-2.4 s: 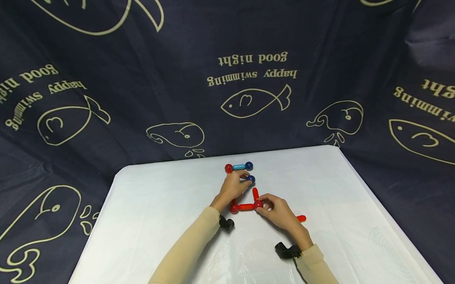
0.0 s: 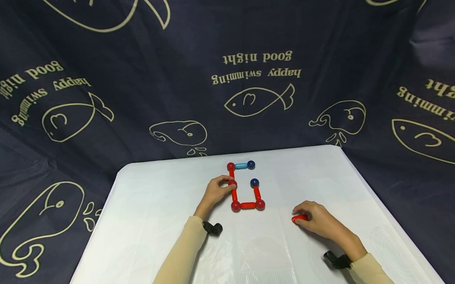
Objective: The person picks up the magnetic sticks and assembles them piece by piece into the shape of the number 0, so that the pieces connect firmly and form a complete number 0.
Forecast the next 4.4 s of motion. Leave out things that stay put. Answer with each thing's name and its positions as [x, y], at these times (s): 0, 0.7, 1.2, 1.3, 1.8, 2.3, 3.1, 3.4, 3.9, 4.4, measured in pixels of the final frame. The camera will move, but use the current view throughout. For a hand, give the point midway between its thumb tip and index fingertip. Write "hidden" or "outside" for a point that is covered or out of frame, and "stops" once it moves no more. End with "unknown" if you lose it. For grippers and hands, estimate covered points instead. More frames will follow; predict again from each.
red magnetic stick: [300, 219] [296, 215] [278, 194] [276, 189] [267, 178] [259, 173] [253, 174] stops
right hand: [296, 219] [291, 219] [275, 198] [272, 194] [263, 176] [257, 167] [254, 170] [255, 171] [254, 171] [251, 174]

